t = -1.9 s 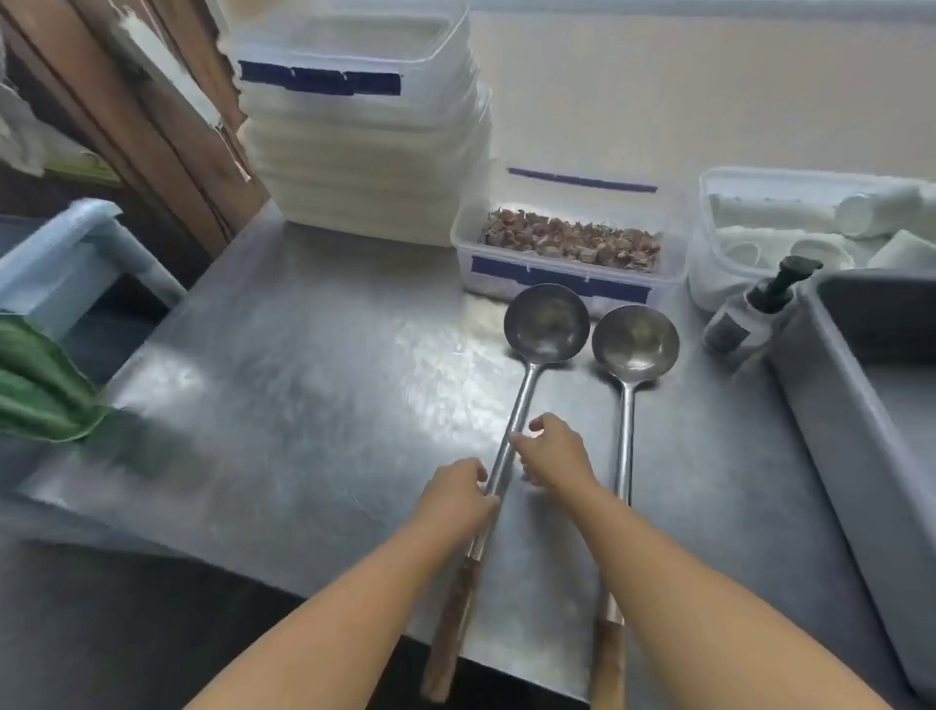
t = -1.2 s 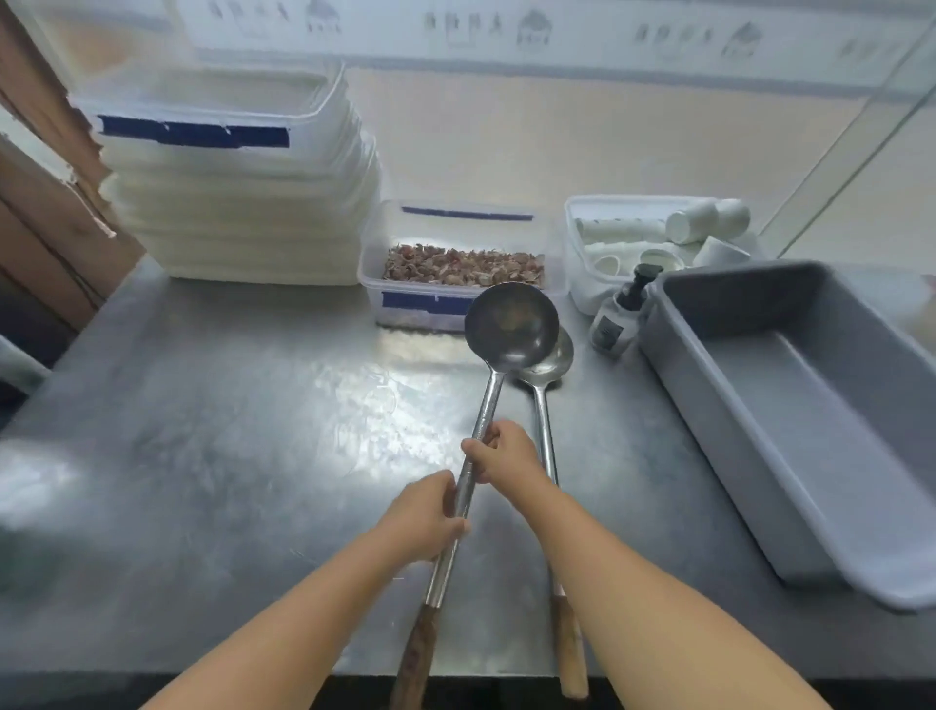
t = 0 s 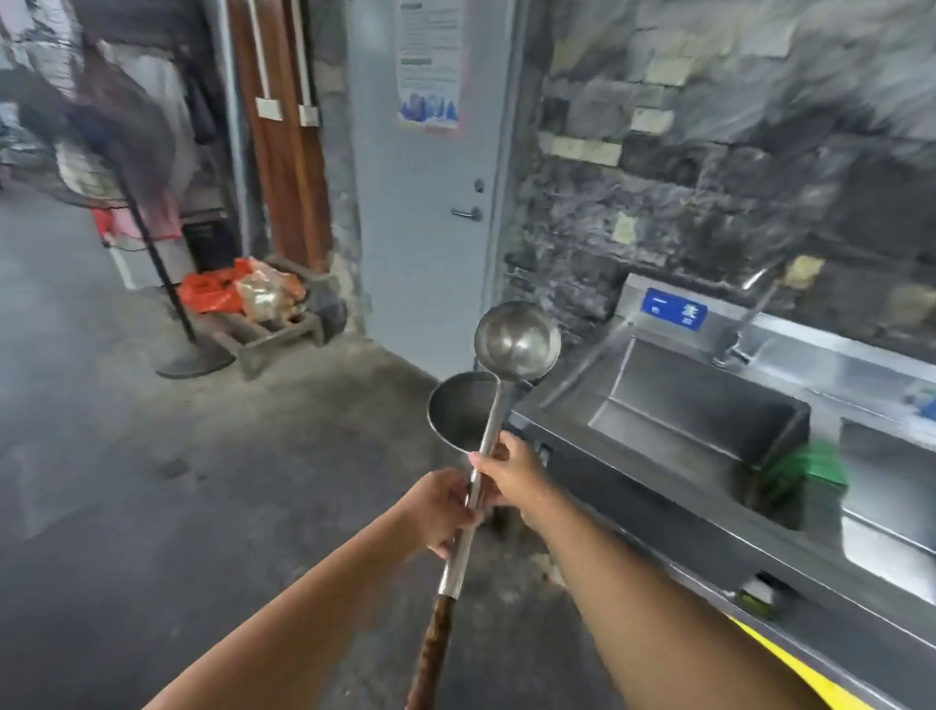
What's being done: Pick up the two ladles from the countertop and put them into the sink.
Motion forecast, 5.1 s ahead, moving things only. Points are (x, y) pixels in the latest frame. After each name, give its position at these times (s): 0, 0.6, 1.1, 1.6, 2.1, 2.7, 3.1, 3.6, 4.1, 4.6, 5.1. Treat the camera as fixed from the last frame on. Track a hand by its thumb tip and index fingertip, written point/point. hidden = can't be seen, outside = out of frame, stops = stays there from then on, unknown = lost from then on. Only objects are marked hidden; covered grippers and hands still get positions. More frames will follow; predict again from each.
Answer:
steel ladle with dark wooden handle: (478, 476) (637, 386) (637, 404) (632, 420) (622, 427) (618, 421) (627, 398) stops
left hand: (471, 517)/(481, 502) (633, 402)/(630, 401) (643, 403)/(637, 404) (634, 420)/(636, 417) (621, 426)/(623, 429) (608, 418)/(608, 423) (624, 398)/(623, 399) (503, 381)/(501, 379) outside unknown
right hand: (466, 456)/(478, 445) (626, 382)/(632, 385) (632, 403)/(635, 406) (627, 424)/(630, 421) (620, 426)/(620, 429) (619, 419)/(621, 424) (632, 399)/(631, 407) (517, 376)/(517, 376) (147, 677)/(135, 665) unknown

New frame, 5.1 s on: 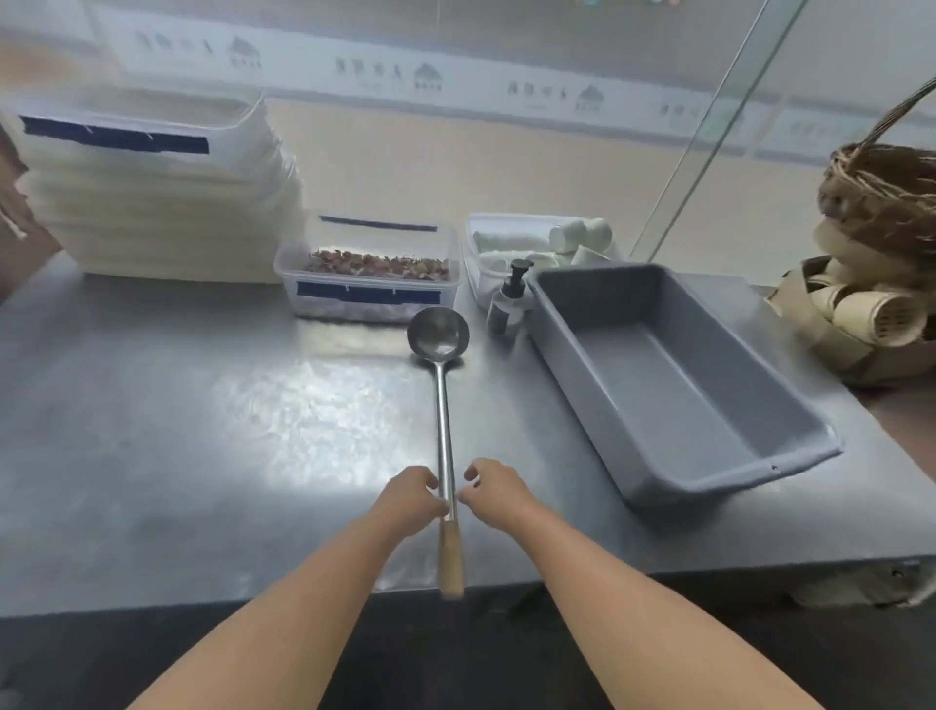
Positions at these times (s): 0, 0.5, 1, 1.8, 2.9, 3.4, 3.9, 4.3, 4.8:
steel ladle with light wooden handle: (445, 447) (443, 439) (355, 510) hidden hidden hidden hidden hidden hidden
left hand: (447, 511)/(435, 489) (454, 480)/(440, 468) (399, 546)/(377, 533) unknown
right hand: (462, 494)/(466, 480) (435, 422)/(447, 423) (328, 506)/(343, 495) unknown

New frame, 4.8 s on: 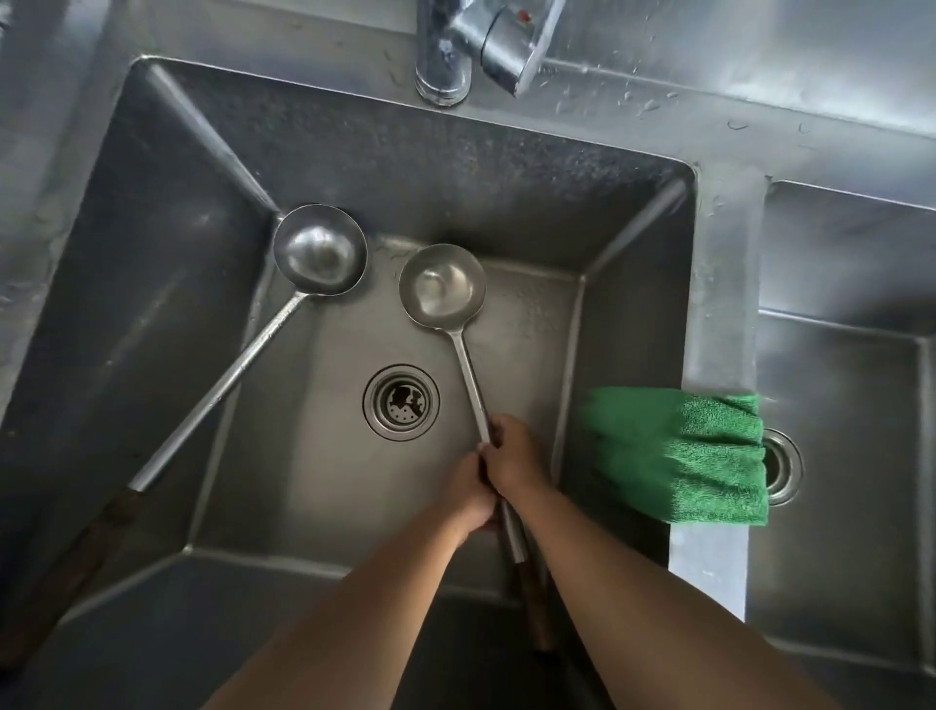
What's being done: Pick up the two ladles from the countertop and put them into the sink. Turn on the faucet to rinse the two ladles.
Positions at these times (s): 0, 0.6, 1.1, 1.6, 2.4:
steel ladle with light wooden handle: (486, 439) (481, 427) (477, 416) stops
left hand: (493, 458)/(513, 465) (491, 463)/(500, 465) (439, 449)/(444, 443) (192, 415)/(220, 431) outside
right hand: (481, 446)/(474, 433) (481, 448)/(479, 438) (484, 452)/(476, 449) (492, 486)/(462, 453) outside

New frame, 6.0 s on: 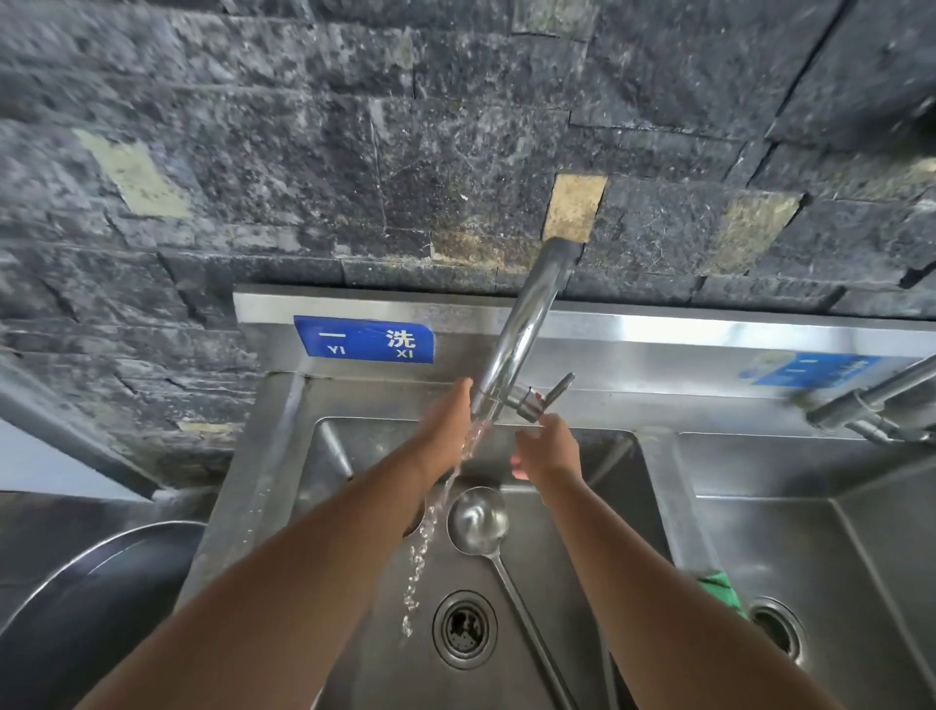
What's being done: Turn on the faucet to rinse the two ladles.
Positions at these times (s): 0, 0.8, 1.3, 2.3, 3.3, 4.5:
steel ladle with dark wooden handle: hidden (353, 602) (361, 618) (418, 586) (331, 627) (165, 664)
left hand: (483, 411)/(486, 419) (361, 609)/(352, 599) (373, 609)/(370, 625) (453, 561)/(439, 558) (380, 597)/(370, 611) (319, 632)/(282, 642)
right hand: (524, 436)/(524, 428) (363, 577)/(374, 586) (367, 606)/(362, 613) (454, 546)/(453, 547) (434, 556)/(420, 564) (420, 566)/(414, 572)

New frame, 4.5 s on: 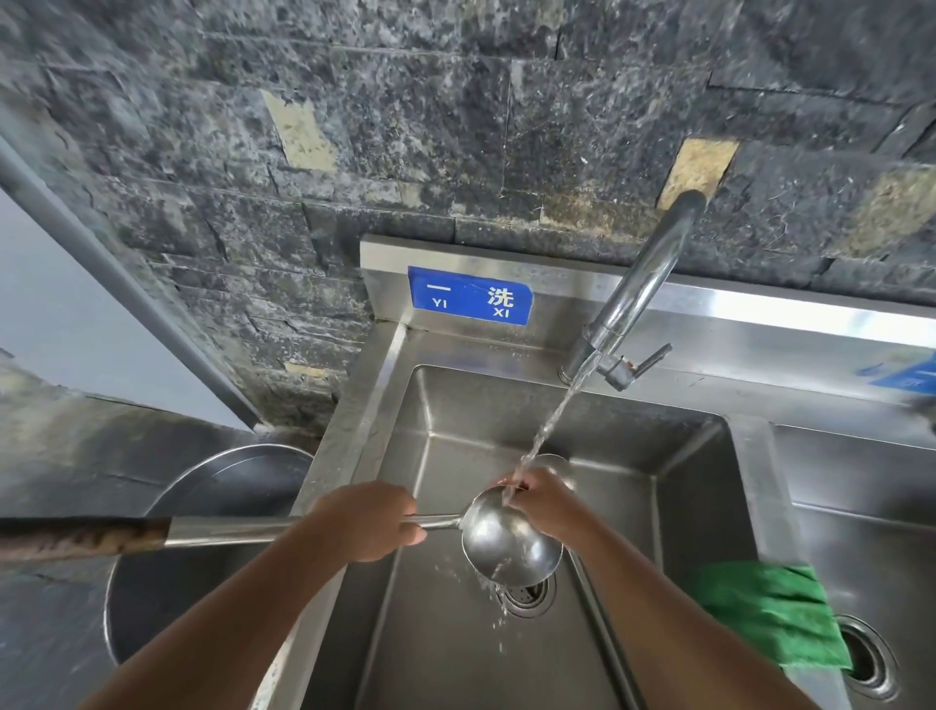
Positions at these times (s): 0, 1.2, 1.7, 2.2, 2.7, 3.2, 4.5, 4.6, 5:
steel ladle with dark wooden handle: (300, 528) (315, 573) (401, 585) (344, 572) (324, 577) (360, 587) (438, 556) (434, 556) (422, 556)
left hand: (420, 530)/(391, 530) (445, 520)/(393, 548) (472, 513)/(436, 562) (442, 522)/(400, 561) (449, 510)/(406, 545) (454, 547)/(417, 558) (458, 501)/(475, 543) (453, 511)/(473, 552) (440, 569)/(437, 572)
right hand: (504, 501)/(499, 505) (516, 476)/(507, 467) (484, 474)/(470, 467) (534, 509)/(538, 502) (484, 497)/(483, 484) (529, 466)/(521, 486) (446, 503)/(438, 540) (445, 500)/(430, 528) (437, 523)/(434, 524)

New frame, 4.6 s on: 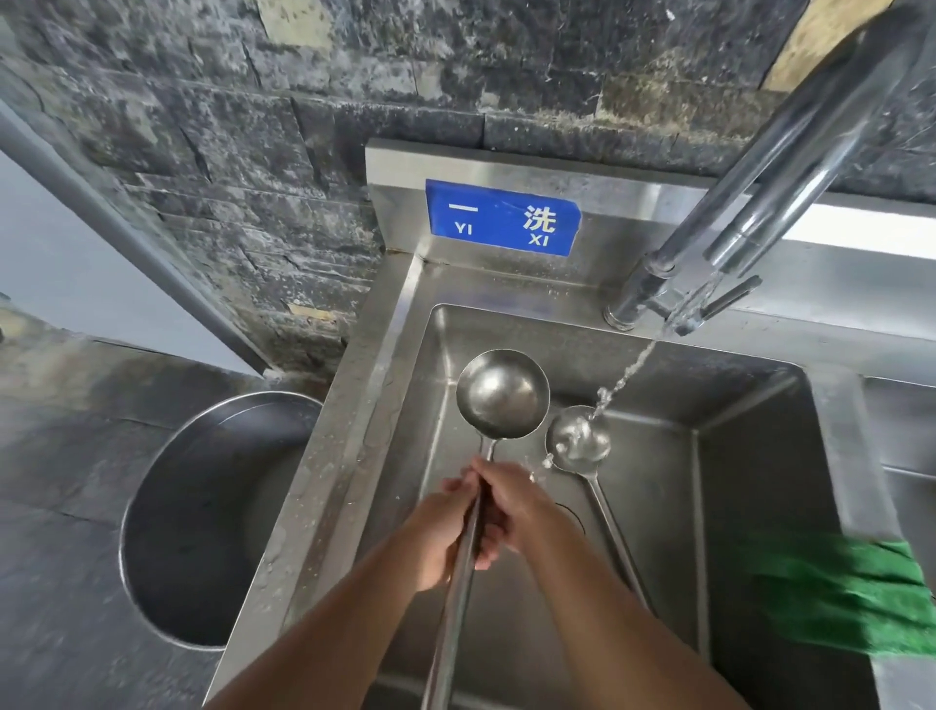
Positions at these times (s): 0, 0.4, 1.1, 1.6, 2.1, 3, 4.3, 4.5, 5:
steel ladle with dark wooden handle: (468, 539) (448, 530) (420, 525) (442, 517) stops
steel ladle with light wooden handle: (616, 537) (616, 537) (616, 537) (616, 537) (620, 561) (533, 586) (543, 482) (494, 507) (478, 518)
left hand: (480, 473)/(504, 520) (465, 534)/(461, 538) (436, 532)/(432, 532) (487, 536)/(492, 523) (552, 576)/(553, 571) (536, 578)/(548, 595) (574, 478)/(567, 472) (511, 524)/(496, 520) (531, 504)/(513, 492)
right hand: (469, 459)/(453, 489) (459, 482)/(455, 482) (440, 500)/(437, 497) (561, 530)/(557, 532) (605, 572)/(611, 559) (541, 544)/(547, 550) (564, 456)/(560, 457) (575, 452)/(563, 449) (508, 466)/(502, 462)

